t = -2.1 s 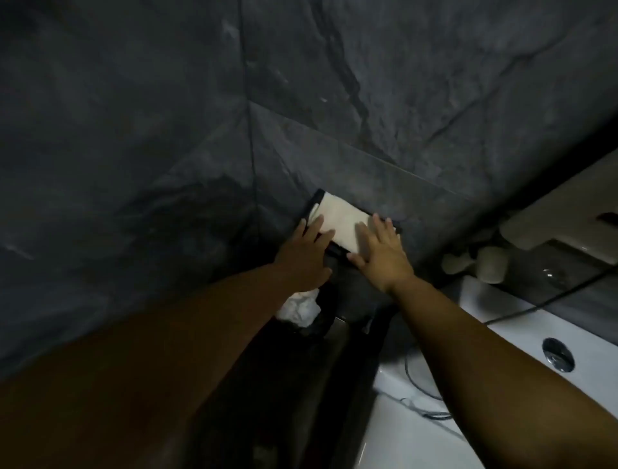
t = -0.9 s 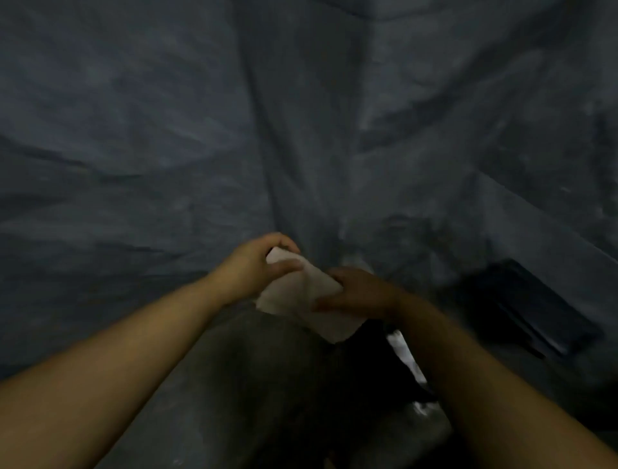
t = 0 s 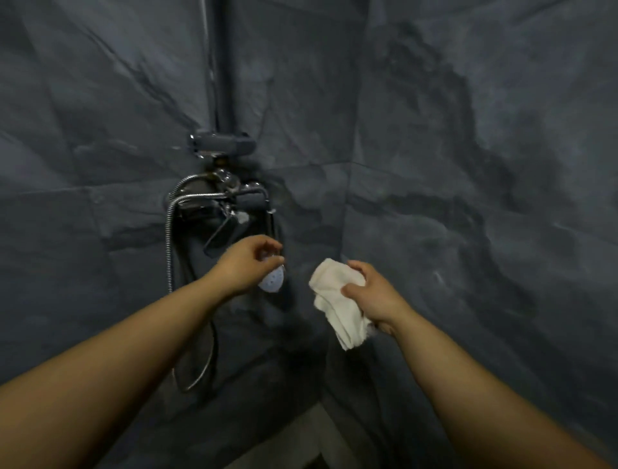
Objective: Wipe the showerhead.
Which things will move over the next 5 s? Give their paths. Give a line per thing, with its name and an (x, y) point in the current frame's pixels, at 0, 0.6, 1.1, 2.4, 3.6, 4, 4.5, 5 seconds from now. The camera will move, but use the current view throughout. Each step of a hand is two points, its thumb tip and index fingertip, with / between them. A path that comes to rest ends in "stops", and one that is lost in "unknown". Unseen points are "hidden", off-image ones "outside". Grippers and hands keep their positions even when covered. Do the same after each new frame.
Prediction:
white towel: (338, 304) (292, 215) (270, 217) (324, 273) (295, 268) (295, 245) (287, 252) (305, 218)
chrome handheld showerhead with hose: (271, 263) (271, 263) (270, 256) (300, 295) (311, 267) (306, 262) (307, 258) (298, 248)
left hand: (283, 261)/(283, 251) (199, 200)/(192, 187) (194, 200)/(191, 190) (287, 221)/(296, 230) (292, 268)/(299, 287) (286, 261)/(295, 284) (283, 256)/(289, 279) (275, 247)/(275, 274)
right hand: (343, 288)/(343, 266) (282, 194)/(286, 184) (258, 196)/(257, 186) (299, 266)/(306, 248) (291, 265)/(280, 258) (293, 241)/(285, 249) (284, 241)/(277, 250) (295, 224)/(293, 224)

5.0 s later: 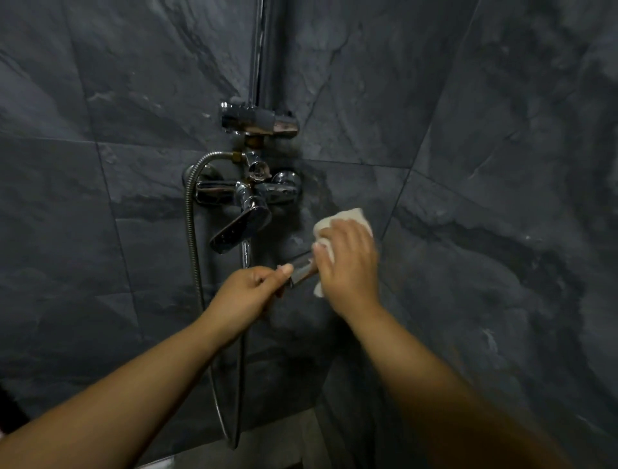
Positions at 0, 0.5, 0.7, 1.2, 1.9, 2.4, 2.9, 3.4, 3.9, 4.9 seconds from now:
white towel: (337, 232) (345, 223) (380, 234) (388, 231) (380, 206) (347, 177) (406, 199) (391, 210) (336, 235) (359, 249)
chrome handheld showerhead with hose: (323, 258) (324, 246) (337, 239) (340, 230) (342, 217) (325, 215) (343, 197) (345, 208) (355, 217) (334, 202)
left hand: (290, 264)/(283, 296) (283, 263)/(260, 287) (275, 265)/(258, 286) (275, 256)/(260, 286) (292, 253)/(273, 281) (287, 248)/(264, 270) (267, 230)/(255, 249) (293, 251)/(281, 276) (306, 245)/(304, 276) (308, 230)/(323, 264)
right hand: (322, 238)/(322, 235) (335, 213)/(345, 193) (367, 195)/(353, 199) (389, 189)/(377, 191) (378, 201)/(401, 181) (331, 183)/(330, 166) (389, 150)/(375, 166) (416, 177)/(393, 189) (351, 195)/(330, 214) (364, 212)/(357, 222)

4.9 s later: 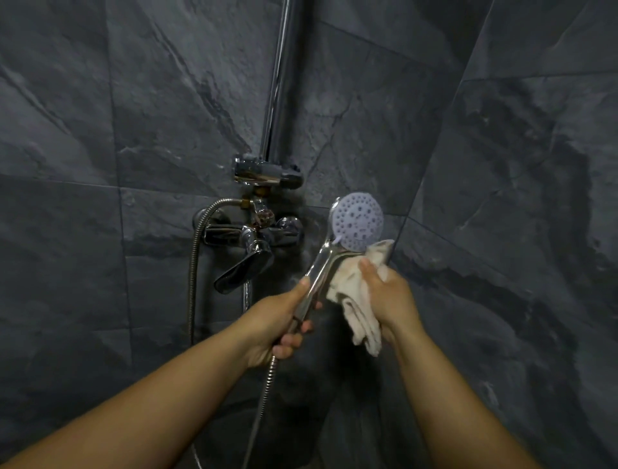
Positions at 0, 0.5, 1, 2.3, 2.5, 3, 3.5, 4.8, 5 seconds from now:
white towel: (356, 294) (346, 238) (360, 222) (377, 246) (366, 253) (367, 250) (384, 251) (348, 298) (337, 335)
chrome handheld showerhead with hose: (333, 250) (329, 271) (341, 262) (336, 259) (338, 262) (335, 273) (346, 279) (355, 252) (343, 260)
left hand: (309, 275)/(322, 309) (316, 281)/(325, 310) (313, 285)/(320, 314) (310, 282)/(309, 310) (313, 288)/(311, 315) (305, 293)/(316, 326) (314, 303)/(323, 336) (326, 286)/(338, 332) (313, 287)/(320, 334)
right hand: (362, 259)/(355, 268) (331, 252)/(324, 236) (359, 216)/(351, 209) (400, 209)/(405, 200) (375, 216)/(377, 206) (374, 222)/(377, 212) (391, 221)/(387, 214) (343, 269)/(331, 265) (324, 291)/(317, 292)

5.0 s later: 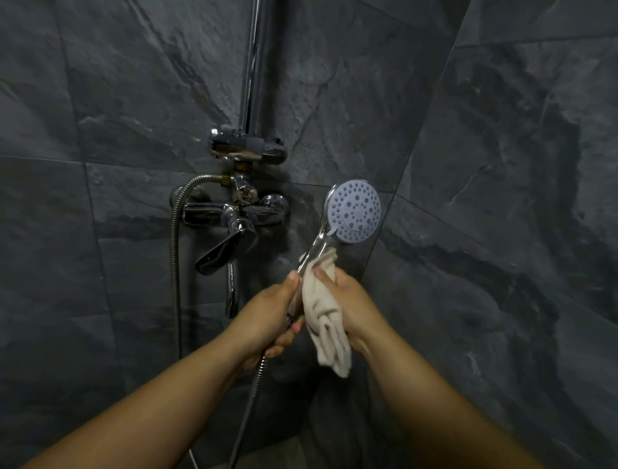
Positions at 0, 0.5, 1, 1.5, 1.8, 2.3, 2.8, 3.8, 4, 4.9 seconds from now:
white towel: (324, 313) (299, 253) (302, 270) (324, 297) (329, 309) (313, 287) (329, 283) (310, 296) (351, 268) (349, 255)
chrome handheld showerhead with hose: (329, 237) (328, 244) (324, 248) (337, 235) (345, 233) (345, 239) (343, 244) (350, 253) (343, 266) (321, 268)
left hand: (298, 266)/(306, 313) (290, 279)/(309, 300) (269, 259)/(311, 301) (297, 274)/(304, 294) (305, 276)/(329, 303) (302, 291)/(309, 300) (306, 283)/(323, 326) (307, 306)/(295, 299) (313, 318)/(291, 316) (289, 276)/(279, 311)
right hand: (310, 270)/(303, 271) (309, 260)/(293, 244) (315, 278)/(298, 251) (328, 251)/(312, 251) (333, 273)/(312, 264) (311, 244)/(321, 248) (325, 251)/(304, 256) (311, 262)/(309, 273) (343, 238)/(335, 248) (334, 226)/(352, 211)

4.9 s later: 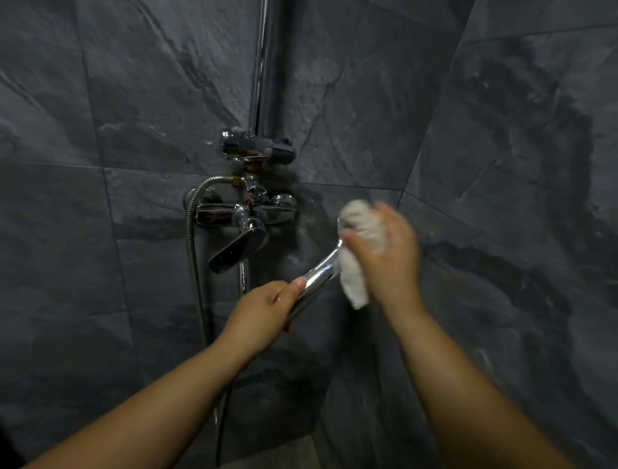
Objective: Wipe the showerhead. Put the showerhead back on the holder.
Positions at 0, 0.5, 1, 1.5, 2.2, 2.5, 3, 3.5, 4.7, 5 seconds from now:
white towel: (357, 251) (322, 208) (293, 184) (297, 145) (285, 167) (241, 132) (300, 148) (319, 178) (285, 148) (283, 148)
chrome handheld showerhead with hose: (330, 265) (293, 242) (240, 208) (129, 49) (184, 54) (189, 53) (208, 60) (207, 61) (204, 69) (194, 67)
left hand: (299, 273)/(290, 307) (247, 268)/(241, 292) (190, 244)/(188, 284) (184, 140)/(174, 139) (226, 120)/(202, 122) (220, 128)/(213, 124) (226, 130)/(220, 136) (228, 131)/(217, 144) (223, 141)/(220, 135) (213, 139)/(211, 132)
right hand: (342, 223)/(360, 208) (310, 164)/(314, 159) (300, 142)/(298, 149) (287, 114)/(305, 99) (297, 172)/(284, 161) (230, 166)/(227, 138) (305, 134)/(296, 126) (295, 157)/(295, 146) (277, 166)/(269, 146) (283, 169)/(268, 155)

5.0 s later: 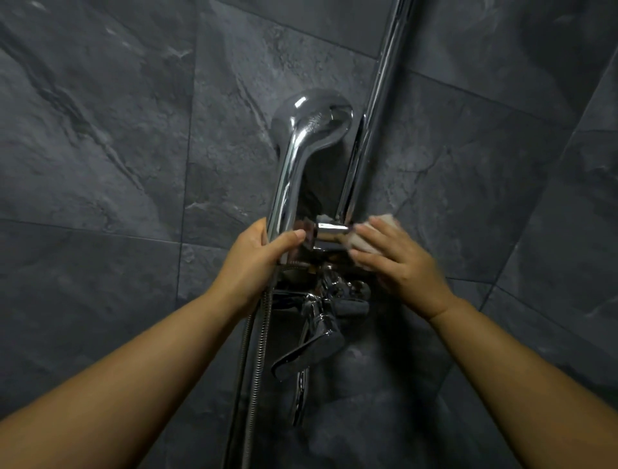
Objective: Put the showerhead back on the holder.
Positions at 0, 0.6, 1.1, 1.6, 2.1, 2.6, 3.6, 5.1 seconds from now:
white towel: (369, 237) (320, 218) (375, 259) (342, 241) (340, 236) (368, 261) (359, 248) (393, 301)
chrome handheld showerhead with hose: (295, 160) (285, 164) (281, 168) (293, 174) (303, 170) (307, 169) (304, 168) (380, 176)
left hand: (301, 230)/(300, 223) (293, 238)/(294, 226) (296, 242)/(292, 236) (308, 246)/(304, 237) (316, 241)/(305, 238) (316, 237)/(291, 248) (317, 237)/(296, 245) (356, 260)/(348, 248)
right hand: (366, 259)/(352, 244) (303, 250)/(301, 241) (367, 278)/(359, 265) (338, 264)/(333, 251) (336, 252)/(330, 245) (390, 225)/(361, 241) (356, 245)/(343, 232) (388, 221)/(367, 228)

